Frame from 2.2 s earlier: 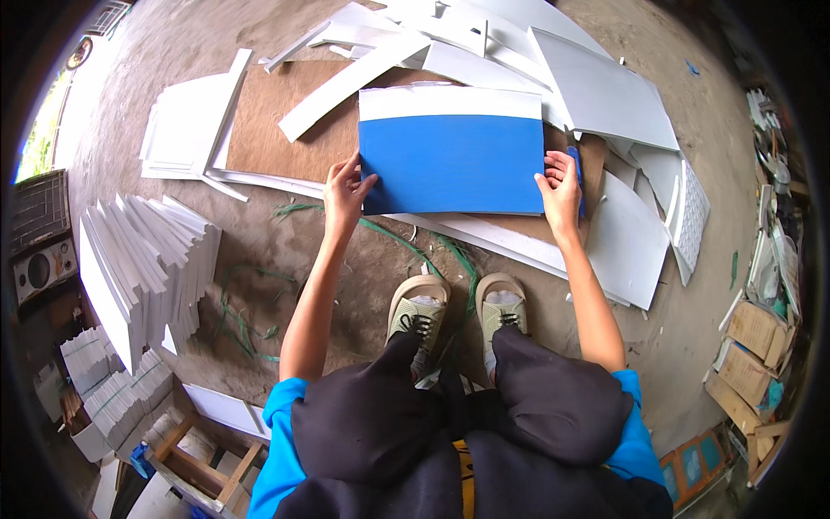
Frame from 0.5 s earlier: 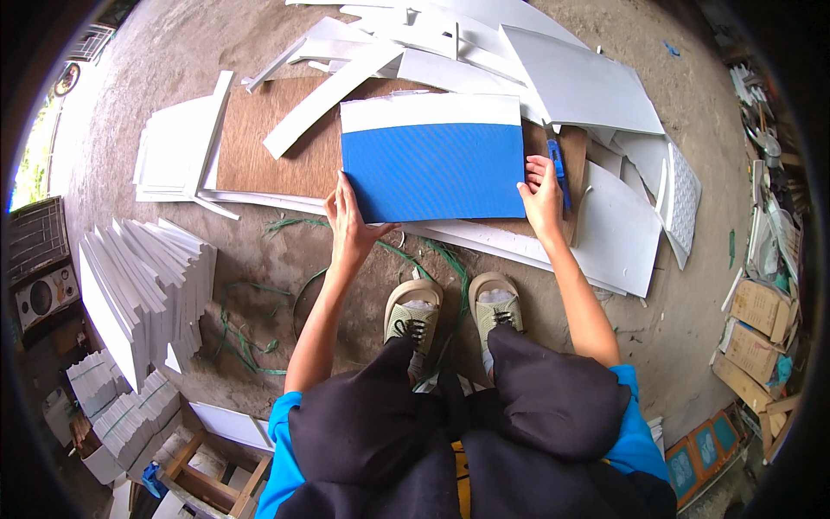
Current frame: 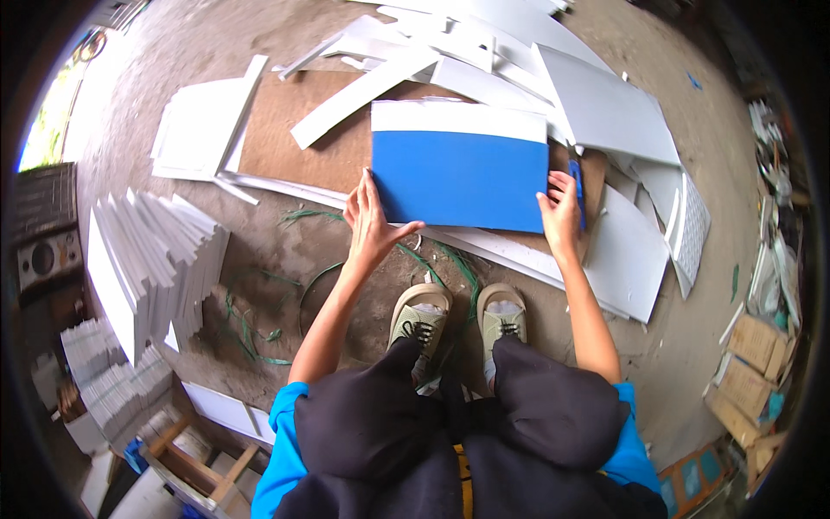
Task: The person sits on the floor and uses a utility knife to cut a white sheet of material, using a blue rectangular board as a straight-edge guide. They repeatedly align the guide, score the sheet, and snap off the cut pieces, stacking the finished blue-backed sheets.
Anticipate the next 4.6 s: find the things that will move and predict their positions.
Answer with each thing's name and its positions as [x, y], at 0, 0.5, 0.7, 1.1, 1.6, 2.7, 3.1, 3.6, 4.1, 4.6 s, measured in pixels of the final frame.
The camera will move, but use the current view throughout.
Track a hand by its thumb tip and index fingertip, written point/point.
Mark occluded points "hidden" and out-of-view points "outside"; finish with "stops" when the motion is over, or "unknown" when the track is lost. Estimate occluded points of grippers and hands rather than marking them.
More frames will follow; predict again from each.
blue rectangular board: [459, 179] [463, 177] [463, 176] [463, 141] [498, 185] [467, 228] [441, 197] [442, 191] stops
white foam sheet: [459, 118] [448, 117] [448, 116] [574, 112] [609, 241] [548, 266] [501, 196] [500, 180] [521, 194] [530, 194]
left hand: [416, 222]/[366, 171] [394, 169]/[371, 159] [398, 166]/[372, 159] [444, 120]/[430, 71] [503, 157]/[519, 119] [433, 216]/[395, 171] [412, 178]/[380, 152] [415, 180]/[385, 154] [490, 201]/[483, 148] [461, 278]/[470, 214]
right hand: [541, 194]/[555, 174] [546, 178]/[558, 157] [546, 178]/[558, 158] [620, 141]/[661, 122] [571, 162]/[590, 127] [524, 126]/[538, 95] [479, 186]/[489, 159] [478, 187]/[485, 155] [566, 193]/[582, 182] [558, 201]/[571, 188]

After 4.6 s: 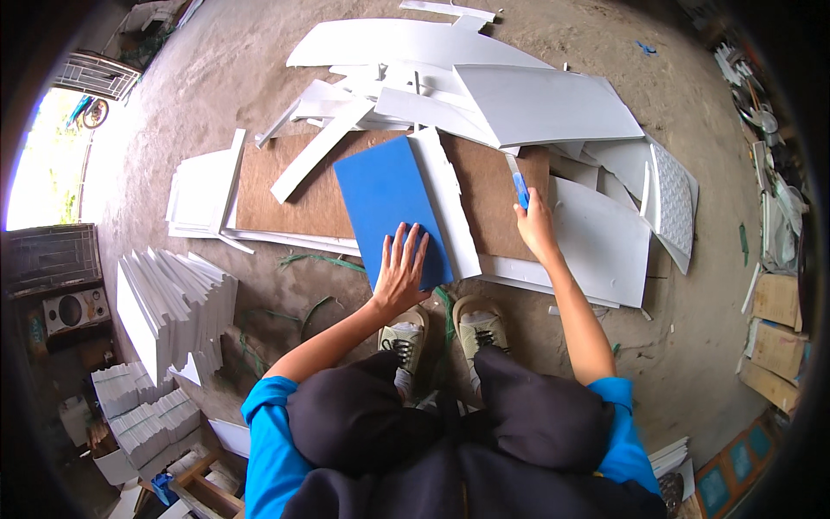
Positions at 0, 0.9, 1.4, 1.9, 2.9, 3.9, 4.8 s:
blue rectangular board: [392, 215] [391, 196] [388, 189] stops
white foam sheet: [445, 201] [420, 179] [425, 171] stops
blue utility knife: [521, 191] [449, 161] [416, 136] [413, 132] [474, 252] [399, 122] [472, 250]
left hand: [432, 294]/[424, 234] [438, 273]/[424, 209] stops
right hand: [514, 205]/[526, 189] [451, 173]/[457, 175] [418, 142]/[428, 142] [421, 145]/[427, 144] [477, 264]/[485, 258] [405, 131]/[412, 127] [478, 265]/[484, 257]

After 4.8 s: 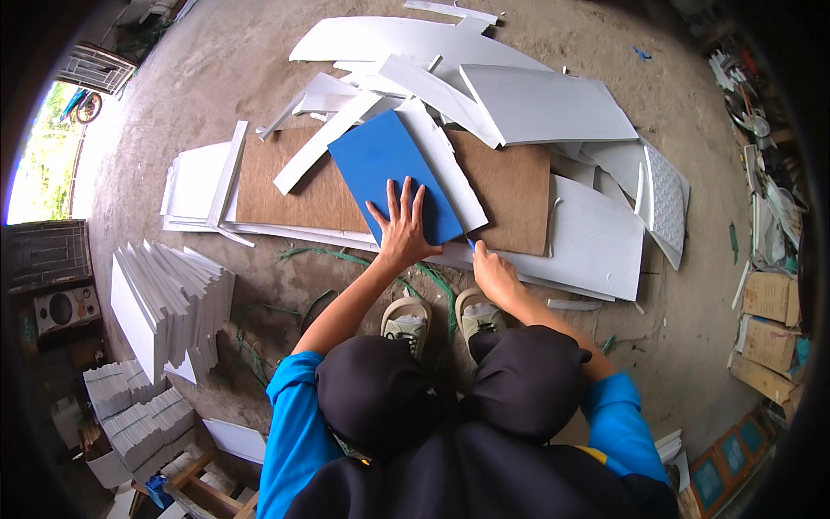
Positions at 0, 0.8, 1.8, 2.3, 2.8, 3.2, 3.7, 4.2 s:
blue utility knife: [472, 245] [402, 120] [457, 212] [470, 245] [445, 159] [402, 120] [399, 117] [400, 127]
right hand: [478, 260]/[483, 252] [411, 128]/[415, 125] [467, 227]/[469, 223] [474, 255]/[480, 252] [450, 171]/[456, 165] [405, 128]/[411, 119] [406, 124]/[409, 116] [416, 137]/[418, 133]

